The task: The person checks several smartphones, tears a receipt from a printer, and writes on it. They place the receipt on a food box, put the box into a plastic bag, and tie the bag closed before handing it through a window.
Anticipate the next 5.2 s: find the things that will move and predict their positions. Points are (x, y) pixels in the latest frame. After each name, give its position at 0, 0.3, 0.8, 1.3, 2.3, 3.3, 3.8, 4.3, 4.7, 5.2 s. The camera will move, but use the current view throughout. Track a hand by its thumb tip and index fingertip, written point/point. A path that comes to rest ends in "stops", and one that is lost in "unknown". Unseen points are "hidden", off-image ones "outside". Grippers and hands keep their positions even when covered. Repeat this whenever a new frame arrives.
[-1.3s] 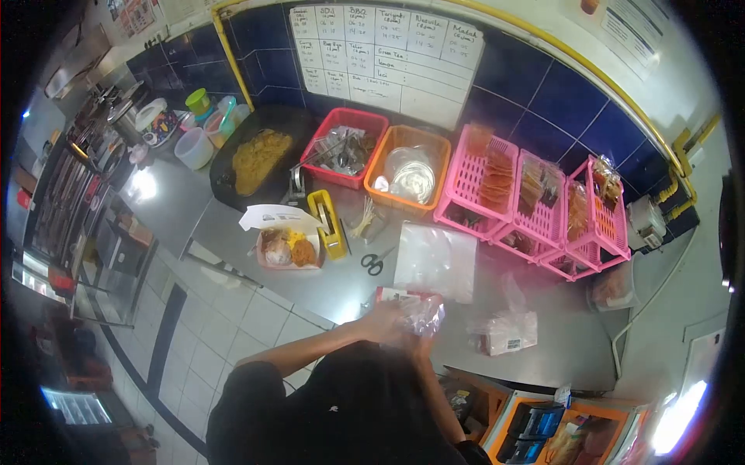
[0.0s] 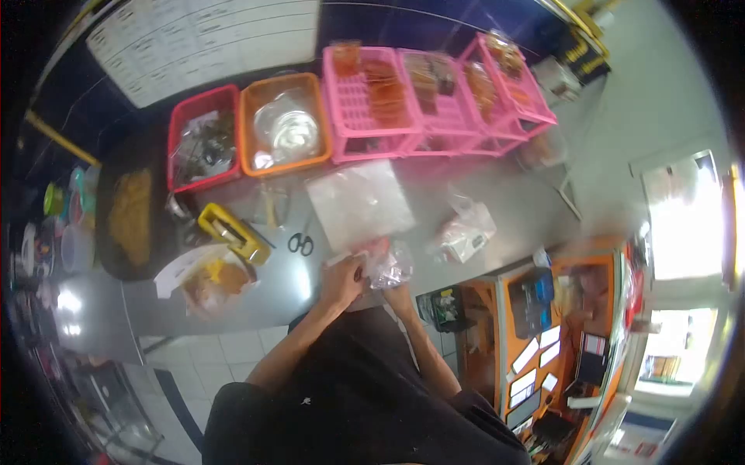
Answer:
left hand: (360, 271)/(362, 260) (370, 279)/(372, 271) (367, 265)/(363, 257) (363, 264)/(356, 265) (365, 273)/(362, 269) (364, 272)/(359, 272) (376, 275)/(367, 276) (379, 273)/(370, 274) (382, 272)/(372, 269) unknown
right hand: (375, 279)/(379, 259) (362, 276)/(365, 259) (373, 270)/(375, 264) (369, 263)/(371, 259) (368, 267)/(368, 262) (370, 266)/(369, 261) (372, 274)/(372, 267) (369, 262)/(366, 257) (365, 258)/(366, 256) unknown

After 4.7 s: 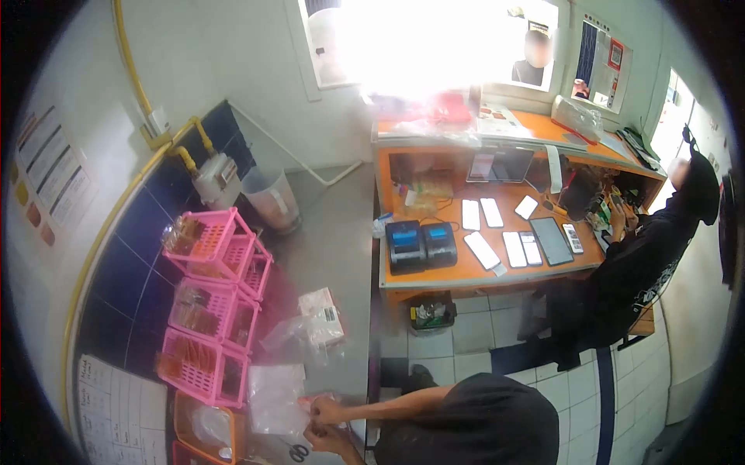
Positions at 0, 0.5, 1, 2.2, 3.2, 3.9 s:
red and white food box in a clear plastic bag: (322, 415) hidden hidden (490, 78) (492, 79) hidden

